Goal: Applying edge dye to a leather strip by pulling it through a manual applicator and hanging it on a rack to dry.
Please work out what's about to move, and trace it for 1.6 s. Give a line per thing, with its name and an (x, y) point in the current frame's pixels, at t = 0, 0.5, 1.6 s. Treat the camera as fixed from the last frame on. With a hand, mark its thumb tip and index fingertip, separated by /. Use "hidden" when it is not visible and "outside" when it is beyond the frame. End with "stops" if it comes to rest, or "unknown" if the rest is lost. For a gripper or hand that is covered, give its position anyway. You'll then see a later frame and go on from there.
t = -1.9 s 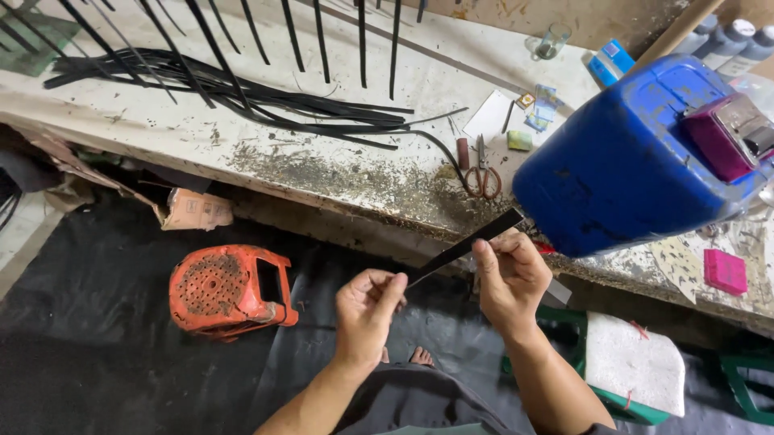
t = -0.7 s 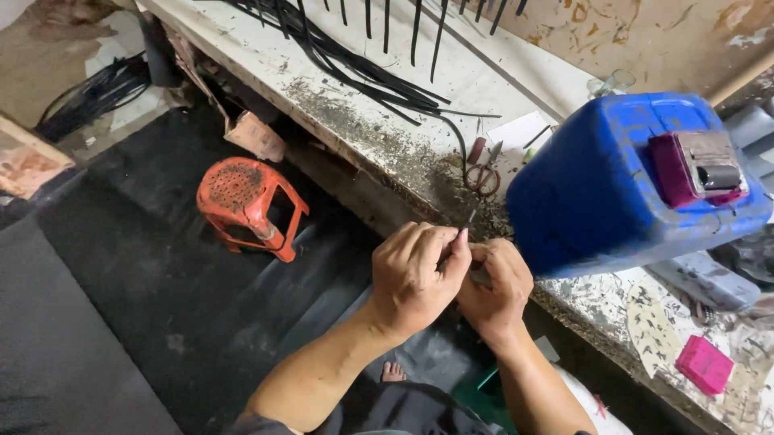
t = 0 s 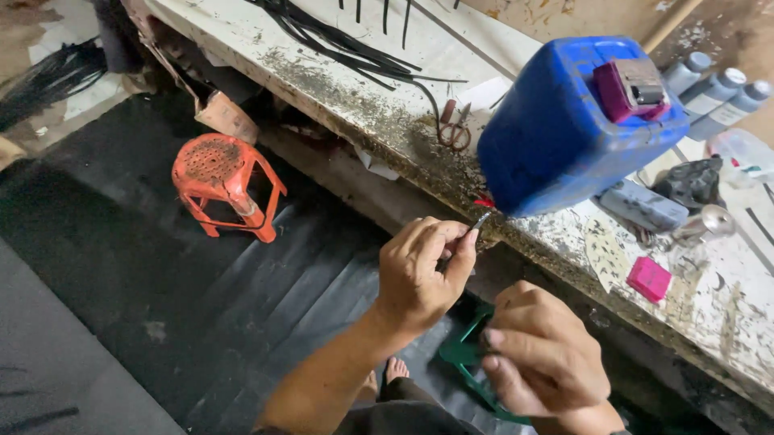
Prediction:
black leather strip: (478, 225) (565, 324) outside
left hand: (471, 232)/(465, 237) (555, 332)/(546, 329) outside
right hand: (482, 358)/(486, 339) outside outside

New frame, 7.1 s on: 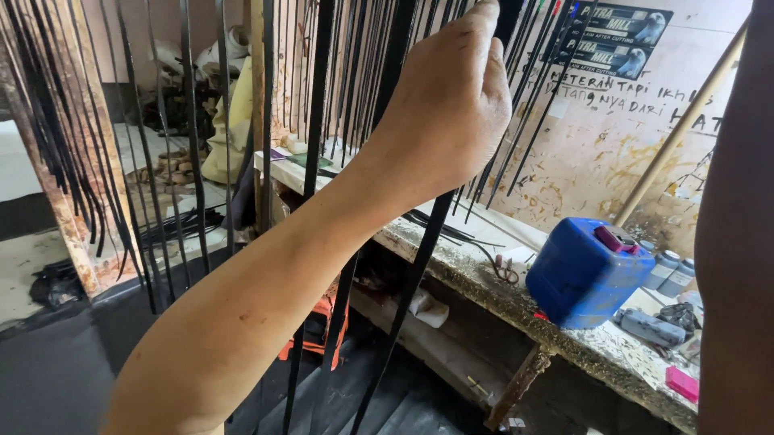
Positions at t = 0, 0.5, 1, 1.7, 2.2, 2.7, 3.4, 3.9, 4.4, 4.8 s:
black leather strip: (424, 251) (414, 319) hidden hidden hidden hidden hidden hidden hidden hidden
left hand: (495, 48)/outside (434, 121)/(462, 94) outside/(534, 420) (635, 331)/(635, 312) (566, 250)/(568, 240) (535, 229)/(536, 222) (485, 215)/(486, 215) (472, 214)/(470, 217) stops

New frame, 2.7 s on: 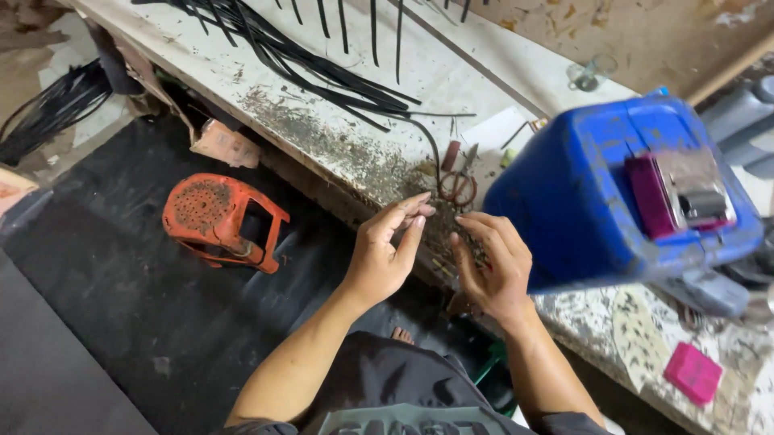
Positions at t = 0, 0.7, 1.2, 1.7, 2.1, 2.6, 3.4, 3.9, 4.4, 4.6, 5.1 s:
black leather strip: hidden (377, 98) (377, 98) (389, 97) (388, 89) (382, 17) (402, 18) (441, 27) (567, 45) (624, 64) (684, 39)
left hand: (421, 218)/(429, 193) (391, 90)/(394, 89) (388, 69)/(385, 75) (389, 74)/(387, 78) (387, 68)/(388, 69) (382, 21)/(388, 17) outside (437, 18)/(443, 14) (555, 30)/(558, 36) (601, 40)/(604, 48) (712, 108)/(706, 118)
right hand: (454, 233)/(457, 220) (397, 92)/(398, 89) (393, 89)/(393, 85) (396, 122)/(398, 119) (394, 105)/(395, 105) (415, 29)/(412, 34) (475, 60)/(492, 52) (491, 57)/(514, 52) (584, 87)/(590, 81) (623, 109)/(635, 96) (701, 164)/(697, 162)

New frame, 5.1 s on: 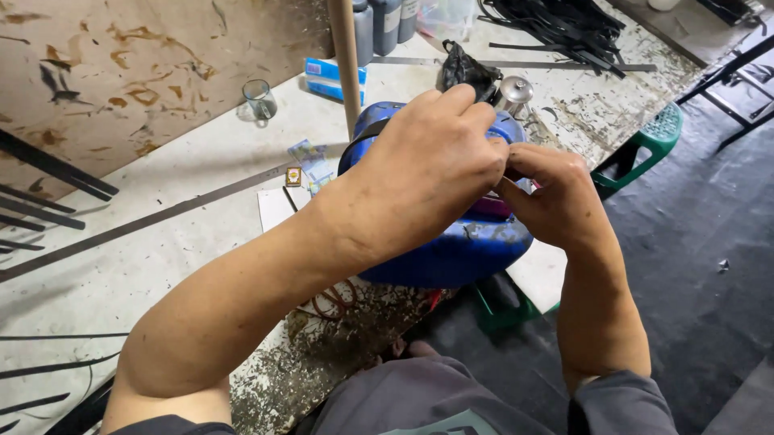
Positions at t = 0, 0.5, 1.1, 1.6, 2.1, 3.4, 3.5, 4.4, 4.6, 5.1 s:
black leather strip: (373, 129) (430, 108) (425, 111) (417, 120) (420, 118) (471, 149) (473, 150) (404, 135) (406, 137) (408, 143)
left hand: (470, 157)/(477, 167) (515, 139)/(523, 150) (515, 132)/(521, 148) (509, 144)/(516, 153) (515, 145)/(523, 151) (456, 159)/(455, 156) (458, 160)/(459, 158) (488, 168)/(485, 168) (490, 165)/(484, 167) (487, 165)/(485, 174)
right hand: (496, 173)/(498, 180) (533, 152)/(544, 167) (526, 156)/(539, 170) (529, 160)/(538, 172) (532, 156)/(541, 168) (507, 158)/(504, 162) (510, 159)/(511, 164) (510, 160)/(518, 162) (521, 162)/(534, 166) (513, 159)/(517, 165)

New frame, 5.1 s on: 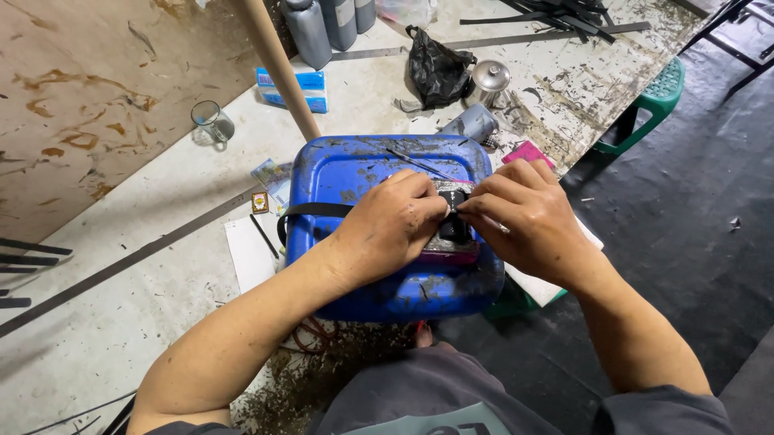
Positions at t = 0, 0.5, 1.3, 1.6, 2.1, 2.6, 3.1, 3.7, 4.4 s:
black leather strip: (333, 210) (331, 215) (327, 224) (327, 224) (326, 223) (326, 229) (449, 214) stops
right hand: (464, 206)/(470, 214) (463, 209)/(468, 213) (462, 206)/(469, 214) (503, 211)/(508, 214) (489, 207)/(493, 212) (457, 209)/(462, 213) (485, 213)/(489, 216) (504, 216)/(506, 218) (498, 218)/(502, 217)

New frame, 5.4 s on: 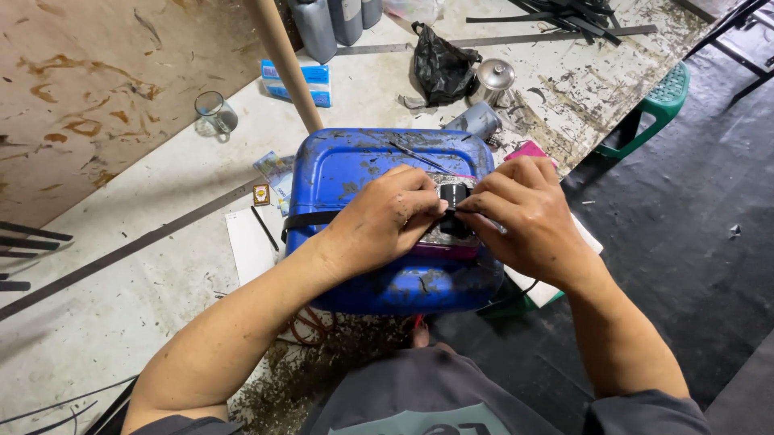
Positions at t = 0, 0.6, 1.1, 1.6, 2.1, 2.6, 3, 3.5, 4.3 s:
black leather strip: (451, 209) (450, 208) (466, 209) (469, 212) (456, 214) (454, 213) (474, 214) (465, 214) (472, 214)
right hand: (457, 210)/(465, 209) (457, 211)/(463, 207) (490, 214)/(497, 212) (500, 215)/(509, 218) (461, 211)/(471, 211) (465, 214)/(470, 208) (500, 215)/(511, 217) (481, 217)/(493, 218) (491, 219)/(498, 221)

